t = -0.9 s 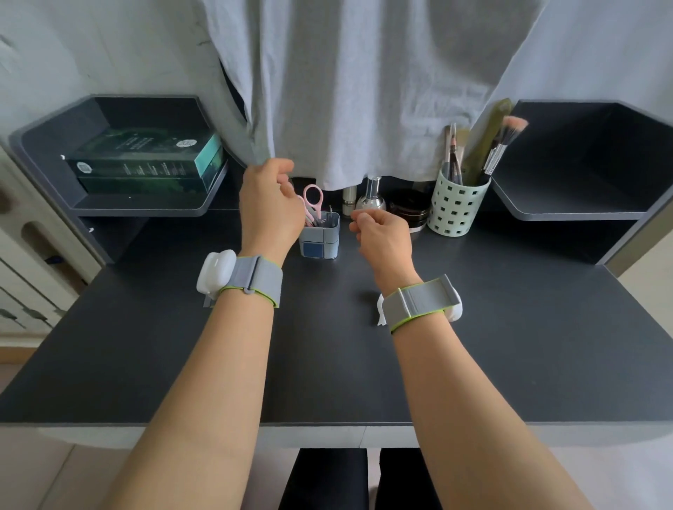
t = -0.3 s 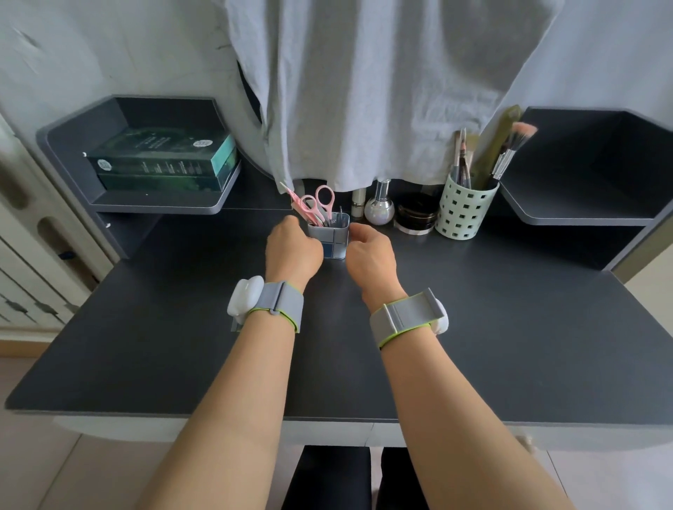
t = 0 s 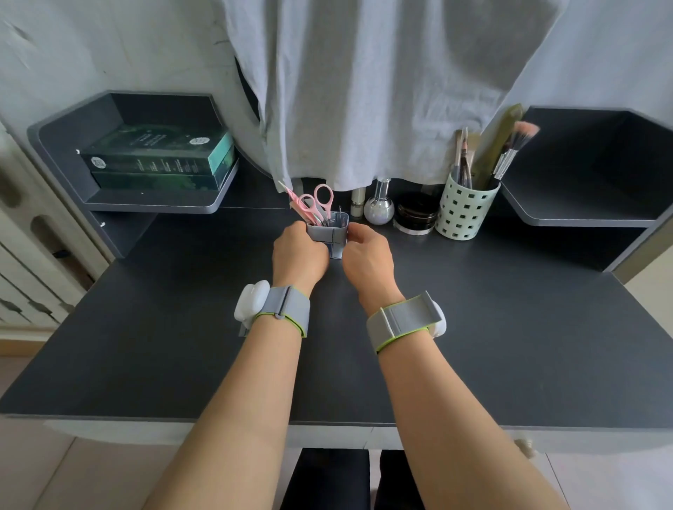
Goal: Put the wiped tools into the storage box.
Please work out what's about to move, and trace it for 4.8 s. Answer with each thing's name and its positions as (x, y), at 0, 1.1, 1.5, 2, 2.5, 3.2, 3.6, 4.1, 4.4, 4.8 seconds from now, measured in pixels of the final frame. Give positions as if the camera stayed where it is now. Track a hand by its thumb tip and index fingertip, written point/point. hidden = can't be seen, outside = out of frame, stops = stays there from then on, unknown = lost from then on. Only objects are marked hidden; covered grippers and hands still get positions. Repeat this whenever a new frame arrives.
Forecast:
small blue storage box with pink scissors and tools: (328, 237) (312, 211) stops
crumpled white wipe: (392, 310) (392, 310) (392, 310) (392, 310) (398, 319) (356, 305) (323, 309) (281, 341) (252, 370) (180, 439)
left hand: (308, 244)/(311, 236) (293, 215)/(299, 210) (292, 220)/(297, 215) (303, 228)/(309, 217) (315, 266)/(331, 254) (321, 290)/(332, 272) (321, 300)/(327, 279) (279, 321)/(284, 313) (250, 348)/(253, 340) (178, 418)/(186, 406)
right hand: (355, 252)/(337, 237) (329, 217)/(316, 213) (346, 224)/(334, 211) (376, 244)/(369, 230) (393, 298)/(389, 290) (362, 288)/(356, 288) (324, 294)/(322, 290) (286, 314)/(284, 306) (274, 328)/(261, 324) (200, 366)/(194, 368)

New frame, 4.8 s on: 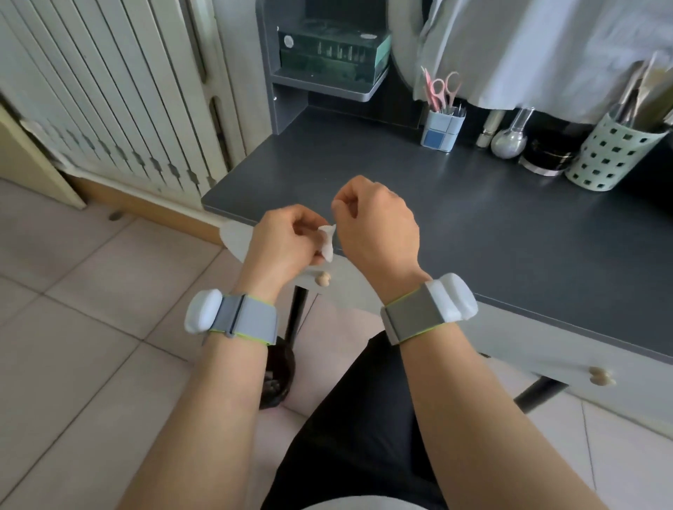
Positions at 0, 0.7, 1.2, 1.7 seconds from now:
crumpled white wipe: (327, 243) (277, 325) hidden hidden
left hand: (318, 240)/(327, 231) (269, 320)/(275, 319) (274, 344)/(262, 353) (252, 348)/(248, 353)
right hand: (350, 198)/(342, 203) (286, 232)/(285, 238) stops

